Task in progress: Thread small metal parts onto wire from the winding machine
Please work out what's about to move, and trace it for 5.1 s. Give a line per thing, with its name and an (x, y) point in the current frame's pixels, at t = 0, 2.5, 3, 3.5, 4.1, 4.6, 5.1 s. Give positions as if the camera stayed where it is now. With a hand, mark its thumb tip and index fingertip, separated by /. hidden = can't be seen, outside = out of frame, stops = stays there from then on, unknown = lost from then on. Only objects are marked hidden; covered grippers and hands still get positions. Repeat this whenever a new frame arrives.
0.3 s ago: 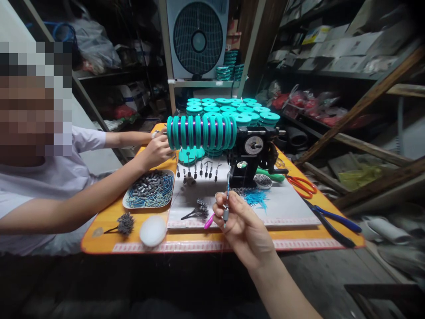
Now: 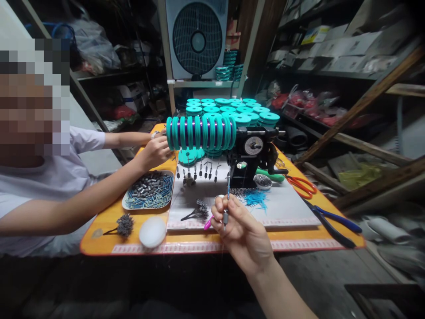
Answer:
bundle of small blue-grey parts on wires: (226, 208) outside (102, 239) (115, 240) (138, 242) (170, 314) outside
bunch of dark metal swivels: (124, 226) (124, 226) (124, 228) (133, 193) (140, 188) stops
bunch of dark metal swivels: (200, 212) (199, 214) (150, 184) (149, 187) (154, 186) stops
left hand: (182, 200)/(190, 199) (146, 308)/(161, 300) (112, 233)/(114, 230) (131, 197)/(129, 194) (147, 253)/(132, 210) outside outside
right hand: (228, 200)/(229, 206) (202, 213)/(187, 204) (150, 189)/(145, 184) (153, 194)/(150, 183) (129, 250)/(123, 254) (177, 291)/outside outside

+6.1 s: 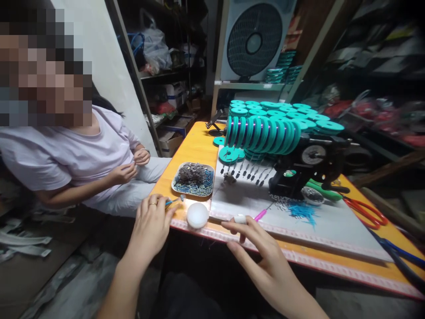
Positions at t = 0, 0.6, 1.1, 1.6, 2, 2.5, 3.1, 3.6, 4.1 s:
bundle of small blue-grey parts on wires: (174, 202) hidden hidden (175, 212) stops
red-handled scissors: (362, 211) (362, 211) (362, 211) (409, 230) outside outside (311, 315) (305, 306) (289, 300)
left hand: (171, 208)/(169, 202) (212, 175)/(210, 162) (233, 169)/(227, 177) (244, 257)/(239, 261) (232, 265)/(233, 275) (225, 269)/(223, 252) (255, 299)/(278, 310) (261, 291)/(275, 297) (235, 259)/(245, 261)
right hand: (233, 242)/(222, 225) (267, 267)/(256, 248) (388, 243)/(371, 226) unknown

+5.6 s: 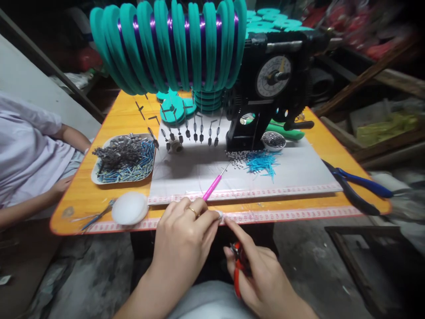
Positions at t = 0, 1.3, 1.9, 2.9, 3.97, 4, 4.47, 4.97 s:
red-handled scissors: (238, 264) (229, 269) (243, 278) (221, 304) (364, 145) (359, 143) (330, 146) (330, 146)
left hand: (213, 216)/(216, 220) (200, 222)/(204, 227) (201, 227)/(205, 234) (183, 267)/(188, 279) (186, 249)/(194, 266) (185, 252)/(192, 270) outside unknown
right hand: (235, 255)/(226, 221) (241, 272)/(225, 219) (219, 280)/(219, 238) outside/(196, 296) (359, 144)/(376, 129) (352, 142)/(364, 131) outside outside/(178, 44)

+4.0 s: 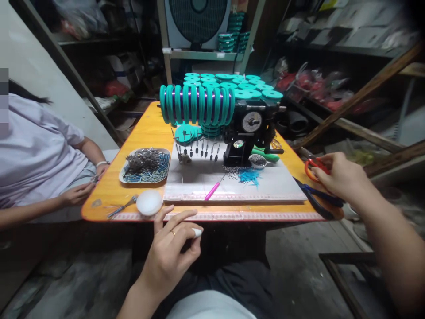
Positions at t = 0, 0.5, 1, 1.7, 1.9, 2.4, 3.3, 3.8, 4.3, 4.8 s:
red-handled scissors: (315, 167) (296, 167) stops
tiny blue sleeve piece: hidden hidden hidden hidden hidden (250, 221) hidden hidden (215, 227) (214, 225)
left hand: (193, 232)/(200, 239) (159, 260)/(162, 261) (198, 305)/(187, 317) (192, 228)/(188, 222) (196, 230)/(194, 226) (230, 234)/(231, 230) (212, 236)/(210, 243) (206, 233)/(204, 241) (205, 237)/(206, 239) (202, 238)/(203, 242)
right hand: (311, 165)/(318, 159) (280, 104)/(274, 84) (187, 78)/(199, 100) (257, 190)/(251, 185) (244, 200)/(238, 188) (253, 218)/(252, 216) (224, 238)/(224, 236) (210, 236)/(212, 234) (213, 228)/(215, 220) (209, 228)/(213, 219)

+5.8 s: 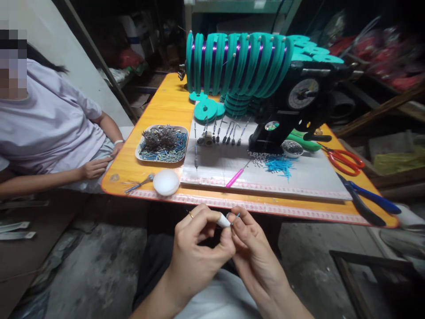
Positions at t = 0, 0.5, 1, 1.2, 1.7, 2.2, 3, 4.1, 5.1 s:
pink-handled needle tool: (235, 178) (235, 178) (235, 178) (235, 178) (235, 178) (234, 181) (219, 221) (173, 286) hidden
left hand: (221, 228)/(224, 230) (220, 230)/(225, 232) (221, 230)/(226, 232) (221, 225)/(224, 228) (245, 191)/(240, 187) (233, 178)/(228, 180) (220, 218)/(215, 226) (182, 296)/(183, 290) unknown
right hand: (233, 220)/(234, 211) (231, 219)/(233, 210) (231, 221)/(232, 210) (233, 218)/(232, 207) (255, 216)/(258, 208) (262, 217)/(262, 215) (283, 191)/(281, 193) (167, 203)/(160, 212) (253, 235)/(248, 215)

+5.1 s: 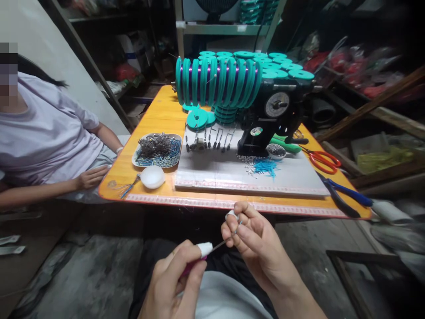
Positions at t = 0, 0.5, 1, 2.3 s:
right hand: (236, 226)/(235, 210) (236, 226)/(237, 212) (231, 226)/(235, 211) (235, 237)/(244, 237)

